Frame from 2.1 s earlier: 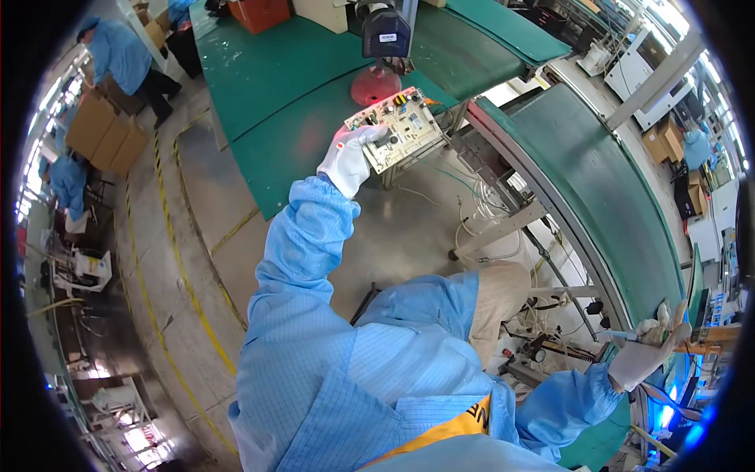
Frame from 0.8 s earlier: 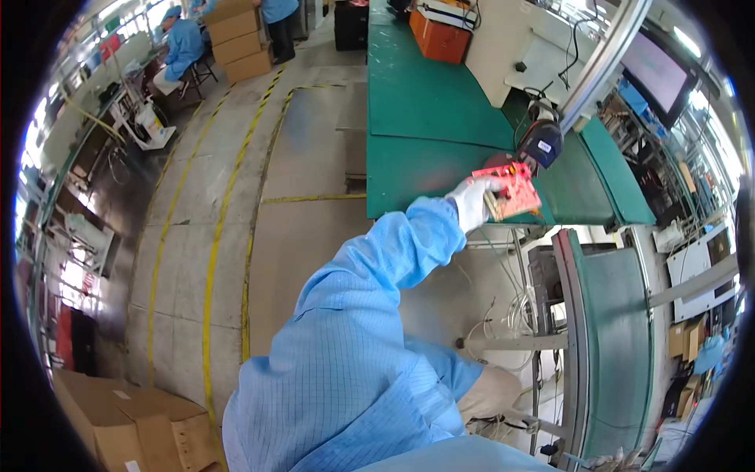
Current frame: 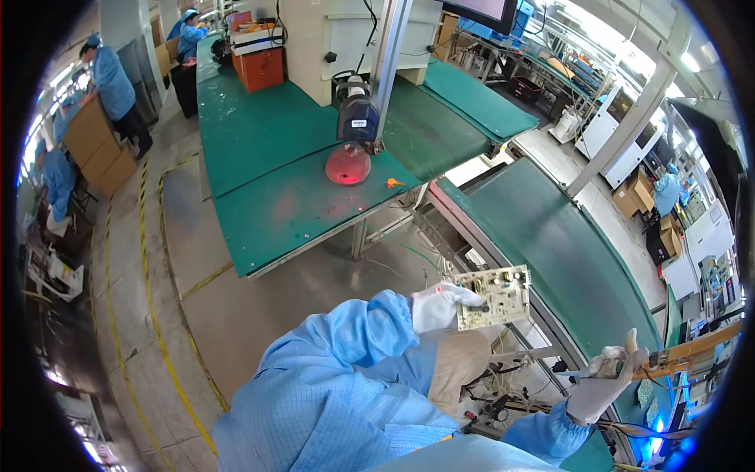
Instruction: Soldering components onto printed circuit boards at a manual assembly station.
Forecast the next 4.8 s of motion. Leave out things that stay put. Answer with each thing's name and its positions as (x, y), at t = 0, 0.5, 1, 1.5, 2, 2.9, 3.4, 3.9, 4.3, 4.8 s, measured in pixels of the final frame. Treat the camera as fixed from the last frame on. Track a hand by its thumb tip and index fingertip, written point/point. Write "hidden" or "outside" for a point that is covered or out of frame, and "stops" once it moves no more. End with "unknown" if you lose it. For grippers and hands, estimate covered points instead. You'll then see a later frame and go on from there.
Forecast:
cream and green circuit board: (492, 297) (517, 329) (525, 358) (525, 363) (523, 360) (520, 363) (517, 359) (516, 359) (516, 352) (513, 351)
hanging glue dispenser with blue nozzle: (618, 367) (614, 351) (611, 350) (609, 355) (611, 356) (608, 354) (609, 356) (608, 360) (611, 366) (608, 372)
left hand: (480, 298)/(494, 291) (508, 340)/(523, 320) (517, 362)/(527, 347) (517, 367)/(528, 348) (514, 364)/(526, 349) (513, 359)/(523, 345) (510, 351)/(518, 343) (509, 348)/(515, 344) (507, 342)/(516, 341) (497, 337)/(506, 337)
right hand: (633, 356)/(635, 333) (611, 332)/(631, 310) (635, 328)/(623, 300) (631, 335)/(624, 307) (638, 339)/(622, 305) (629, 336)/(618, 310) (637, 338)/(621, 313) (630, 342)/(621, 318) (616, 339)/(623, 321) (603, 345)/(628, 329)

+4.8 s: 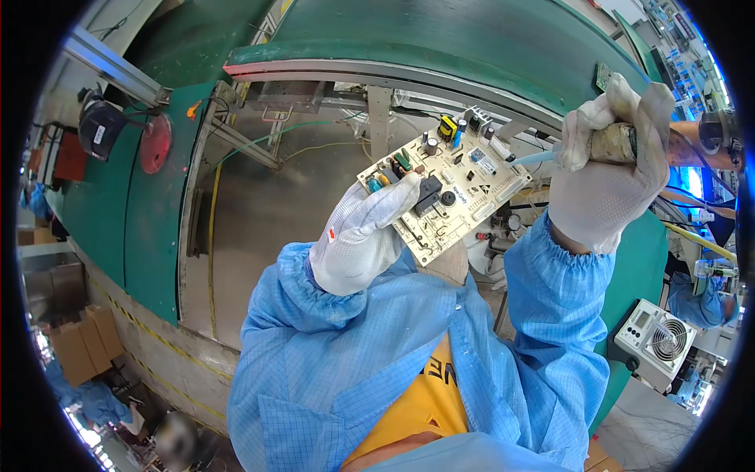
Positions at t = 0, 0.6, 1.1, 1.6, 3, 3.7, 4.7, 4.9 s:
cream and green circuit board: (445, 185) (371, 93) (190, 35) (170, 53) stops
cream and green circuit board: (604, 78) (604, 78) (604, 78) (604, 82) (171, 165) (154, 180) (170, 169) (253, 160)
hanging glue dispenser with blue nozzle: (618, 144) (640, 151) (647, 223) (647, 223) (637, 162) (639, 145) (632, 146) (622, 140)
left hand: (402, 183)/(423, 168) (366, 105)/(387, 83) (190, 47)/(182, 34) outside (167, 179)/(168, 165) (146, 188)/(149, 175) (164, 181)/(165, 156) (247, 169)/(250, 135)
right hand: (592, 112)/(624, 72) (703, 160)/(657, 108) (600, 88)/(592, 93) (613, 102)/(608, 89) (683, 147)/(647, 101) (667, 136)/(651, 98) (665, 128)/(649, 86) (665, 127)/(647, 76)

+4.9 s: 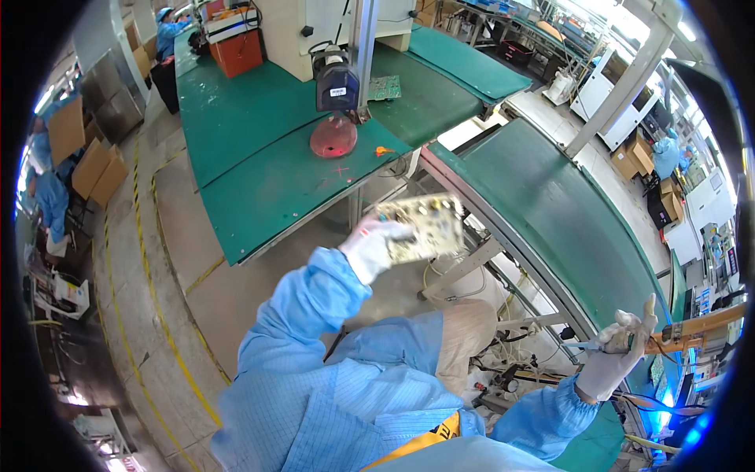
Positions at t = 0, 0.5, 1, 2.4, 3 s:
cream and green circuit board: (419, 229) (523, 310) (547, 315) (550, 316) (541, 326)
hanging glue dispenser with blue nozzle: (622, 340) (614, 317) (616, 311) (617, 315) (619, 318)
left hand: (410, 230)/(422, 211) (512, 313)/(522, 287) (526, 327)/(536, 301) (522, 329)/(527, 305) (509, 331)/(520, 321)
right hand: (648, 327)/(652, 300) (649, 299)/(640, 271) (648, 293)/(638, 259) (646, 294)/(628, 269) (651, 303)/(630, 277)

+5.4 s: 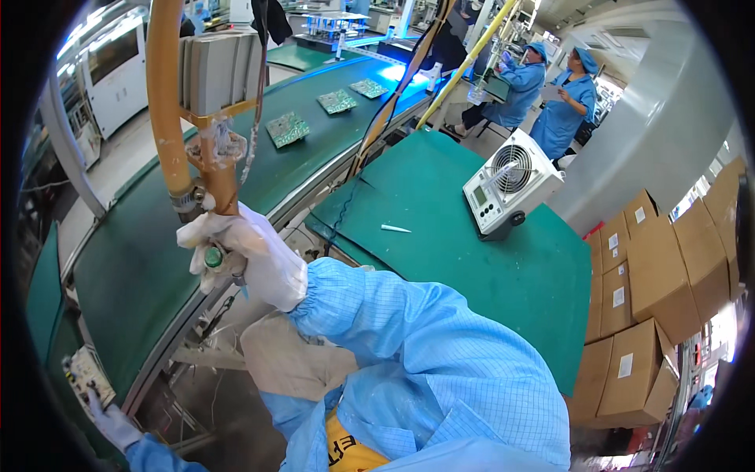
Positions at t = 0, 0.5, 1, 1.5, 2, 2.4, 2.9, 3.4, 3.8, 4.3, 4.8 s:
cream and green circuit board: (87, 378) (85, 403) hidden hidden hidden hidden hidden hidden hidden hidden hidden
cream and green circuit board: (287, 129) hidden hidden hidden (272, 135) (237, 170) (209, 208) hidden hidden hidden (126, 262)
hanging glue dispenser with blue nozzle: (217, 248) (248, 267) (260, 271) stops
right hand: (204, 213)/(196, 228) (230, 219)/(212, 217) (264, 187)/(270, 184) (294, 156)/(295, 126) (281, 143)/(276, 142) (222, 184)/(221, 188) (194, 237)/(193, 207) (237, 233)/(248, 216) (219, 243)/(223, 219) (234, 237)/(236, 215) (229, 224)/(229, 211)

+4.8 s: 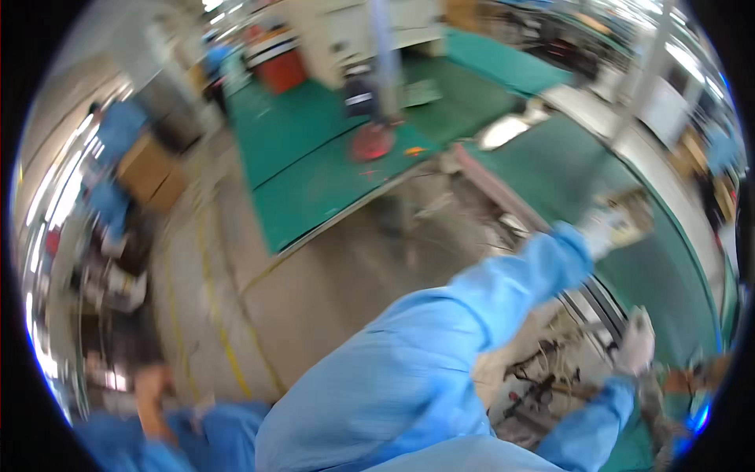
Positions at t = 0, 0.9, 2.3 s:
cream and green circuit board: (625, 216) (601, 182) (591, 176)
left hand: (631, 227)/(638, 219) (611, 192)/(618, 182) (590, 178)/(588, 172)
right hand: (639, 323)/(644, 320) (647, 314)/(654, 318) (639, 302)/(640, 315)

